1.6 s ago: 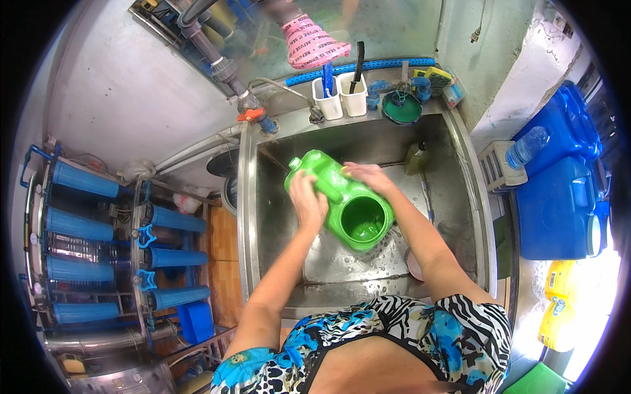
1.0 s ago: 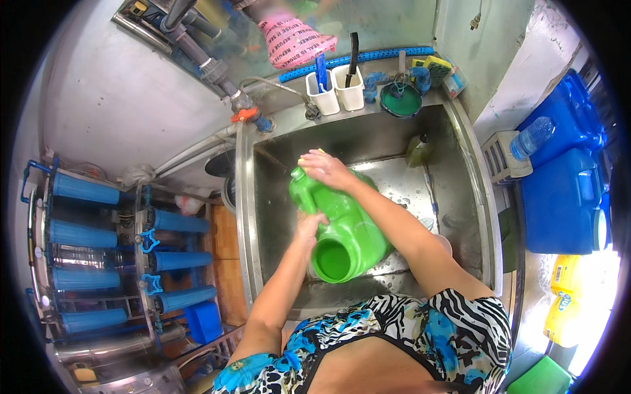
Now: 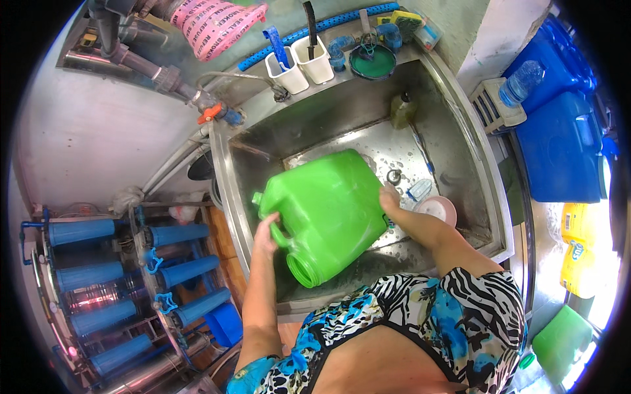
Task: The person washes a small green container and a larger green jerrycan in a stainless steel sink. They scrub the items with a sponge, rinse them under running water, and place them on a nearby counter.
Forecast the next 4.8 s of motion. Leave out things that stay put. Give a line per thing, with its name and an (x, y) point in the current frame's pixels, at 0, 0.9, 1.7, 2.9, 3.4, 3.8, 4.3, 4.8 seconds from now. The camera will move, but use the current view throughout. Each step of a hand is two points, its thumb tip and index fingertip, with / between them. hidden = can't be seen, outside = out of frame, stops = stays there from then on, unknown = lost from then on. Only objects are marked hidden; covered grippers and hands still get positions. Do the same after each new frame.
green plastic jerrycan: (321, 214) (332, 203) (322, 189) (318, 196) (322, 196) (333, 200) stops
yellow and green sponge: (349, 192) (358, 129) (290, 208) (324, 147) (345, 210) (428, 221) hidden hidden
left hand: (279, 217)/(279, 214) (304, 247)/(299, 235) (289, 226)/(288, 220) (297, 225)/(294, 217) (300, 229)/(297, 229) (318, 241)/(324, 238) (320, 167)/(314, 158) (312, 151)/(300, 150)
right hand: (375, 189)/(376, 181) (341, 147)/(333, 140) (306, 230)/(284, 227) (331, 165)/(322, 156) (354, 229)/(339, 223) (428, 224)/(429, 222) (434, 225)/(435, 217) (429, 229)/(431, 227)

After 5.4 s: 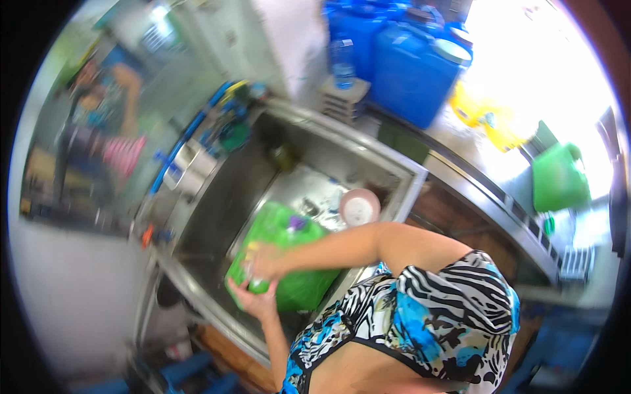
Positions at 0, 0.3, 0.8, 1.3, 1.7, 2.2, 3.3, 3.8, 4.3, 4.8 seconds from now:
yellow and green sponge: (252, 252) (258, 248) (269, 244) (247, 282) (257, 305) hidden hidden hidden (263, 222) (266, 207)
left hand: (274, 280)/(230, 276) (287, 272)/(237, 277) (288, 270)/(239, 272) (311, 261)/(285, 252) (316, 263)/(292, 256) (325, 265)/(302, 257) (318, 266)/(296, 255) (308, 251)/(279, 231) (251, 226)/(250, 228) (259, 235)/(257, 233)
right hand: (263, 272)/(254, 265) (265, 265)/(255, 258) (281, 254)/(267, 256) (266, 279)/(261, 291) (269, 300)/(270, 308) (256, 296)/(255, 293) (260, 303)/(255, 310) (295, 192)/(294, 191) (281, 218)/(267, 214) (278, 200)/(269, 199)

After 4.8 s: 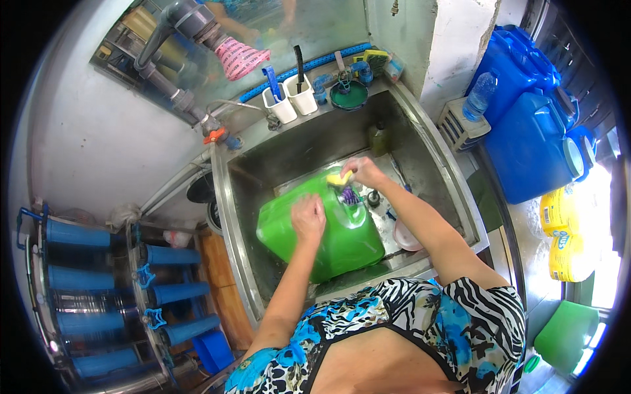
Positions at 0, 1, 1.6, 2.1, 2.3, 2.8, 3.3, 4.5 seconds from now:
yellow and green sponge: (338, 178) (349, 200) (368, 193) (348, 154) (353, 177) (351, 208) (357, 211) (412, 244)
left hand: (317, 199)/(316, 196) (313, 188)/(311, 185) (314, 193)/(311, 186) (315, 201)/(312, 192) (315, 202)/(311, 193) (302, 190)/(300, 184) (298, 189)/(296, 182) (259, 129)/(270, 128)
right hand: (352, 179)/(345, 172) (356, 207)/(346, 205) (374, 196)/(366, 191) (356, 164)/(352, 162) (353, 185)/(354, 185) (351, 203)/(353, 203) (358, 221)/(352, 217) (269, 87)/(269, 92)

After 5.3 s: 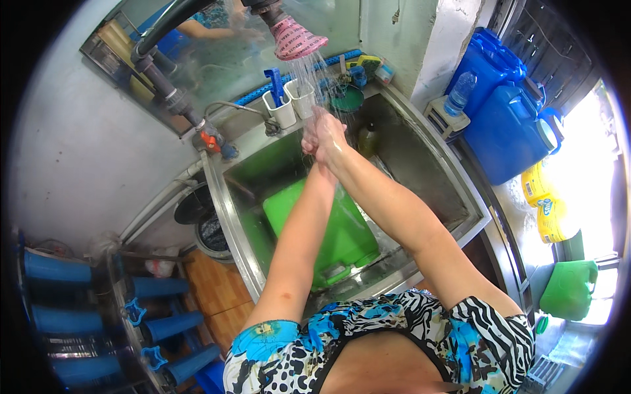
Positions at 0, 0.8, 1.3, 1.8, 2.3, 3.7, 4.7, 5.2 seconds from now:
orange valve handle: (210, 142) (210, 142) (205, 140) (206, 138) (266, 127) hidden hidden hidden
left hand: (328, 124)/(333, 124) (295, 127)/(297, 138) (197, 134)/(207, 140) (219, 132)/(197, 149) (420, 166)/(410, 144) (470, 236)/(472, 230) (475, 260)/(476, 252) (479, 273)/(483, 262)
right hand: (318, 104)/(306, 118) (306, 93)/(300, 111) (312, 110)/(314, 119) (353, 231)/(361, 217) (475, 245)/(481, 236) (516, 306)/(514, 304) (509, 311)/(524, 320) (518, 308)/(518, 316)

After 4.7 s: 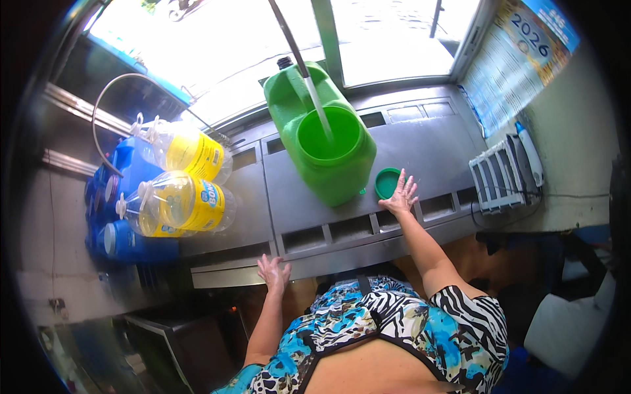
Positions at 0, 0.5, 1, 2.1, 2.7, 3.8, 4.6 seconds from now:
round green screw cap: (389, 183) (386, 187) (301, 251) (237, 266) (263, 243) (277, 185) (289, 158)
left hand: (289, 266)/(282, 260) (304, 266)/(295, 254) (326, 252)/(308, 210) (267, 263)/(226, 238) (277, 243)/(243, 229) (285, 214)/(247, 216) (303, 208)/(258, 200)
right hand: (384, 201)/(407, 172) (383, 189)/(400, 176) (323, 223)/(322, 206) (368, 176)/(370, 175) (389, 169)/(389, 166) unknown

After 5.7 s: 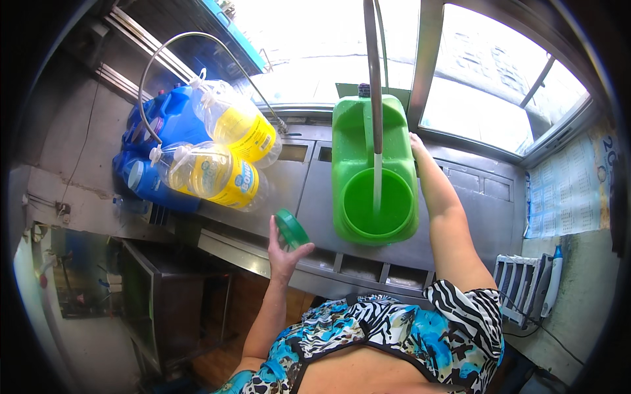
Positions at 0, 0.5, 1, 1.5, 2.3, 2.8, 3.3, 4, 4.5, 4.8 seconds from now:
round green screw cap: (293, 230) (296, 229) (296, 229) (299, 227) (308, 225) (320, 211) (326, 206) (331, 203) stops
left hand: (312, 246)/(274, 218) (314, 246)/(275, 215) (316, 247)/(275, 214) (320, 246)/(278, 211) (321, 263)/(300, 204) (332, 255)/(314, 186) (340, 249)/(314, 179) (346, 245)/(319, 174) stops

